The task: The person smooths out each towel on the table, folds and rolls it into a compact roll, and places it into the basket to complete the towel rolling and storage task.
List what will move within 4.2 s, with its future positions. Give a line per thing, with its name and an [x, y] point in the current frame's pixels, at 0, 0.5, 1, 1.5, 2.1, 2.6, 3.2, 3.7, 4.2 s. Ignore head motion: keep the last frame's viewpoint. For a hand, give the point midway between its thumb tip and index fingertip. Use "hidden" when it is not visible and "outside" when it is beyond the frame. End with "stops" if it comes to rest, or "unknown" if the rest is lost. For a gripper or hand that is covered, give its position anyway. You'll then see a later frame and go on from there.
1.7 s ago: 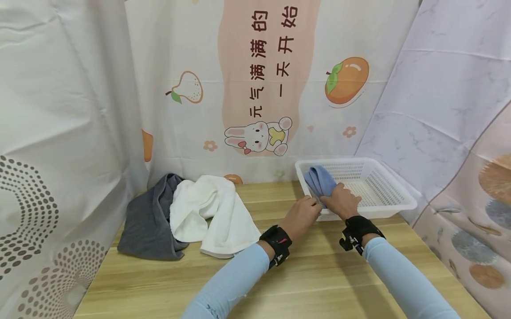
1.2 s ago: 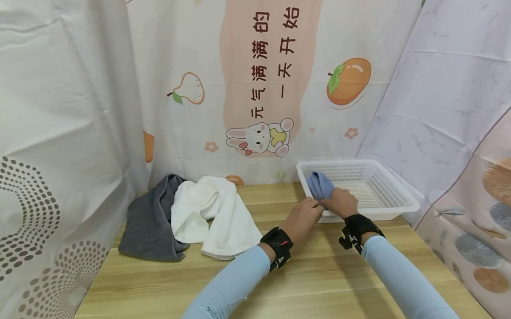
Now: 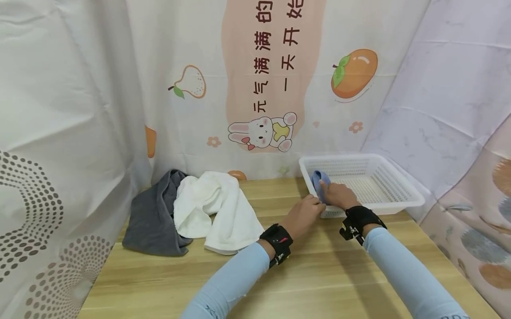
white towel: [219, 210] [219, 210] [215, 206] [237, 203] [254, 227] [259, 236] [261, 248] [263, 243] [255, 246]
left hand: [330, 211] [328, 212] [267, 214] [252, 240] [189, 231] [202, 235] [202, 252] [199, 229] [201, 214]
right hand: [332, 194] [334, 185] [332, 182] [275, 225] [327, 245] [319, 243] [333, 233] [296, 261] [299, 231]

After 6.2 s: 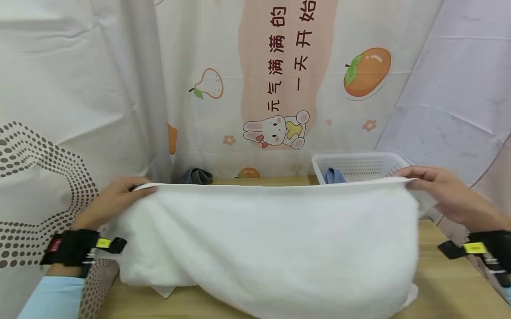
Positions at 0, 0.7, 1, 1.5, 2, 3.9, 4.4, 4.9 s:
white towel: [271, 244] [271, 254] [271, 249] [278, 248] [271, 234] [275, 264] stops
left hand: [158, 193] [199, 277] [197, 263] [203, 255] [199, 249] [196, 286] [188, 234] [185, 232]

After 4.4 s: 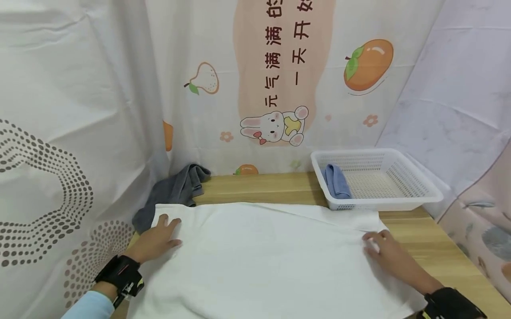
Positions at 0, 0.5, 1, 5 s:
left hand: [183, 234] [181, 232] [180, 225] [142, 226]

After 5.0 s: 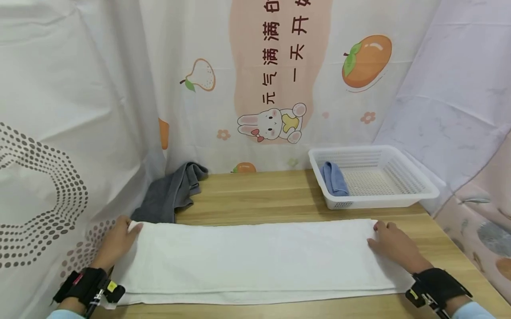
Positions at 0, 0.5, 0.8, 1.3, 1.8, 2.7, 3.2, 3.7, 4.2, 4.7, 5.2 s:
white towel: [262, 261] [274, 262] [290, 269] [306, 258] [288, 262] [272, 256] [276, 257] [273, 259] [282, 252] [281, 246] [278, 245]
left hand: [138, 226] [185, 221] [235, 236] [252, 235] [234, 242] [214, 248] [223, 246] [230, 241] [256, 288] [280, 292] [266, 307]
right hand: [381, 238] [317, 241] [271, 253] [257, 256] [288, 226] [330, 214] [330, 224] [327, 246] [293, 220] [271, 207] [294, 239]

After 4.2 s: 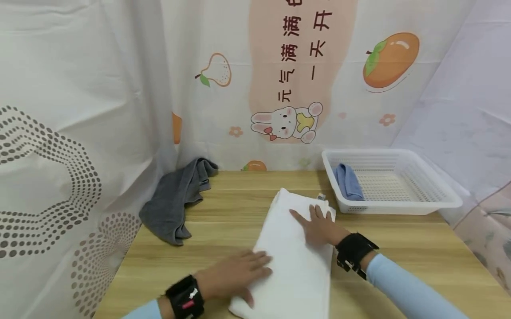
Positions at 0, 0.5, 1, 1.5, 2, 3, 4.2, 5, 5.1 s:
white towel: [293, 255] [292, 249] [290, 247] [289, 249] [289, 247] [289, 242] [287, 234] stops
left hand: [267, 290] [291, 296] [276, 311] [268, 317] [267, 305] [267, 292] [264, 260] [268, 267] [268, 264]
right hand: [305, 223] [282, 208] [306, 242] [328, 315] [328, 304] [324, 298] [321, 257] [321, 267] [321, 265]

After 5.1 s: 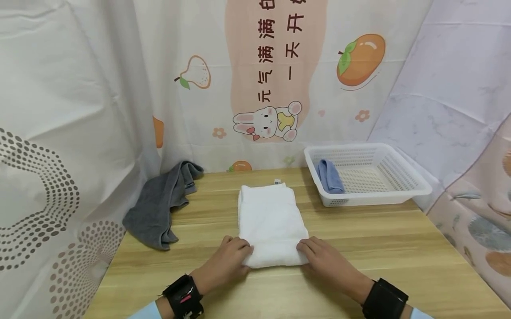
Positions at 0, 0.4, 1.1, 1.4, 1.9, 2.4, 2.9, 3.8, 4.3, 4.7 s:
left hand: [256, 261] [256, 258] [254, 248] [253, 255] [253, 249] [250, 242] [250, 255] [251, 252] [250, 238] [250, 237]
right hand: [307, 257] [306, 251] [305, 244] [303, 244] [299, 249] [296, 242] [298, 244] [301, 248] [301, 242] [301, 237]

